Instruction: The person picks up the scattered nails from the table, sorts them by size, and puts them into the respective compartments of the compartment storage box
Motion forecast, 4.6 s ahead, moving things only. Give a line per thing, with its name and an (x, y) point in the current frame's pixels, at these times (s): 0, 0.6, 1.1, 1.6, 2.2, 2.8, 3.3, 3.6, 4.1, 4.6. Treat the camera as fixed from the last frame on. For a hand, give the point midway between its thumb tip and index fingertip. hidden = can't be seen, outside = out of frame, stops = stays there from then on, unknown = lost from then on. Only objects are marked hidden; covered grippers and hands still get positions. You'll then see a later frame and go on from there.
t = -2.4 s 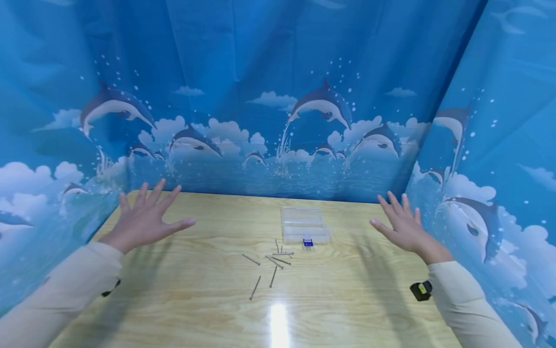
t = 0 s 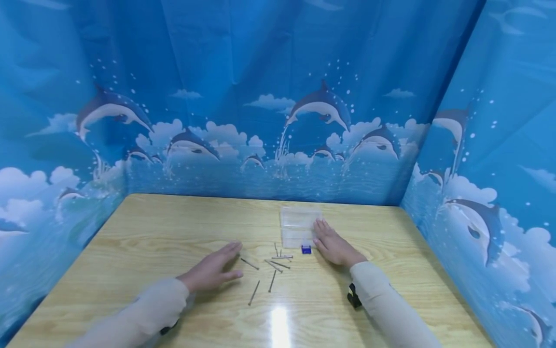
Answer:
long steel nail: (249, 263) (249, 263) (249, 265) (250, 263) (250, 263) (269, 236) (290, 227) (294, 227) stops
left hand: (241, 259) (243, 261) (242, 261) (241, 261) (241, 260) (259, 238) (282, 227) (288, 226) stops

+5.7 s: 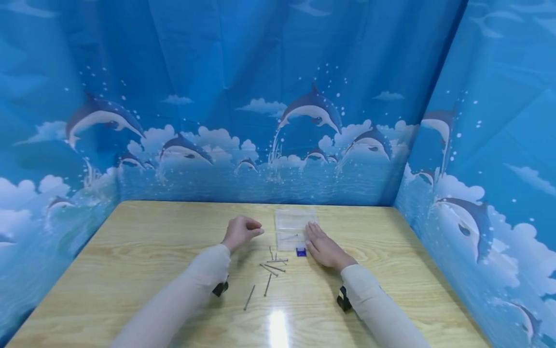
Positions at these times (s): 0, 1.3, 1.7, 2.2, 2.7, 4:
long steel nail: (268, 270) (268, 270) (270, 270) (270, 270) (270, 269) (286, 227)
left hand: (261, 229) (260, 266) (261, 266) (261, 268) (260, 267) (276, 228)

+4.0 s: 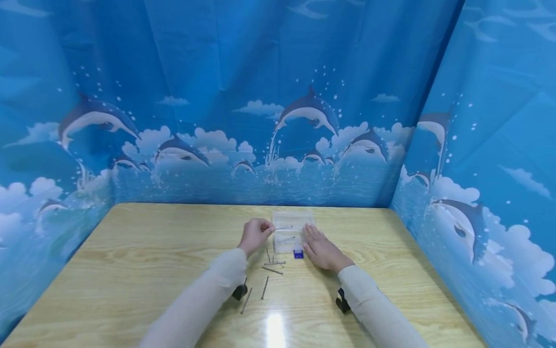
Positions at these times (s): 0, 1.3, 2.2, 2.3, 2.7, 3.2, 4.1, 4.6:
left hand: (273, 230) (281, 234) (283, 231) (282, 233) (272, 242) (264, 258) (265, 264) (264, 265)

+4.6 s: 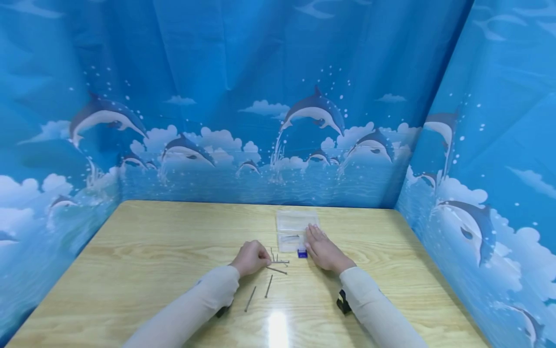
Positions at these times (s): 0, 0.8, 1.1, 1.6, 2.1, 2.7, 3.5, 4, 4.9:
long steel nail: (279, 262) (279, 262) (279, 254) (287, 232) (293, 222) (292, 231) (291, 235) (291, 236) hidden
left hand: (269, 264) (268, 264) (268, 257) (277, 235) (283, 224) (284, 232) (285, 233) (284, 232) (269, 264)

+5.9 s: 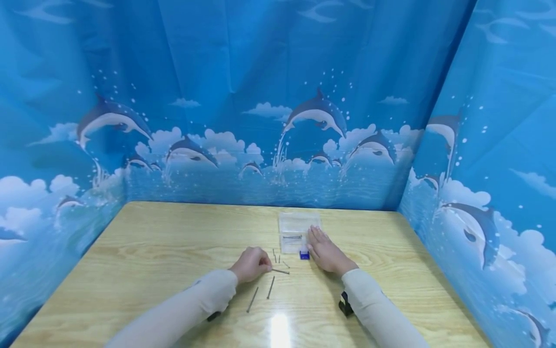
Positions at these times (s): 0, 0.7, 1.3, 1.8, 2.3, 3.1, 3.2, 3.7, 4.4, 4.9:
long steel nail: (280, 271) (280, 270) (290, 241) (295, 226) (294, 233) (293, 236) (293, 236) (293, 236) hidden hidden
left hand: (270, 270) (270, 269) (280, 242) (287, 227) (287, 234) (287, 235) (287, 234) (285, 232) (262, 253) (251, 286)

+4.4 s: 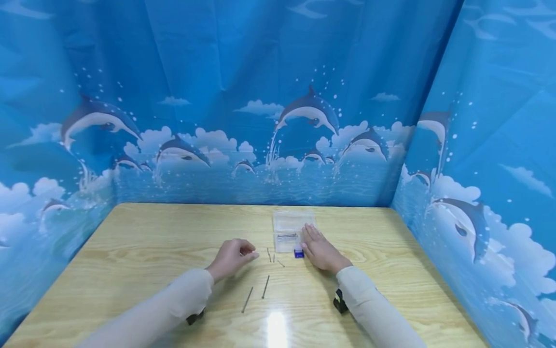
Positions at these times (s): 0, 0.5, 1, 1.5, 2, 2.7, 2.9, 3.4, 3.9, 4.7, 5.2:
long steel nail: (248, 300) (248, 300) (248, 300) (247, 299) (248, 293) (246, 287) (246, 277) (258, 249) (271, 231) (286, 222) (289, 231)
left hand: (256, 253) (244, 286) (246, 309) (245, 311) (240, 305) (236, 291) (236, 281) (248, 254) (261, 234) (279, 223) (282, 230)

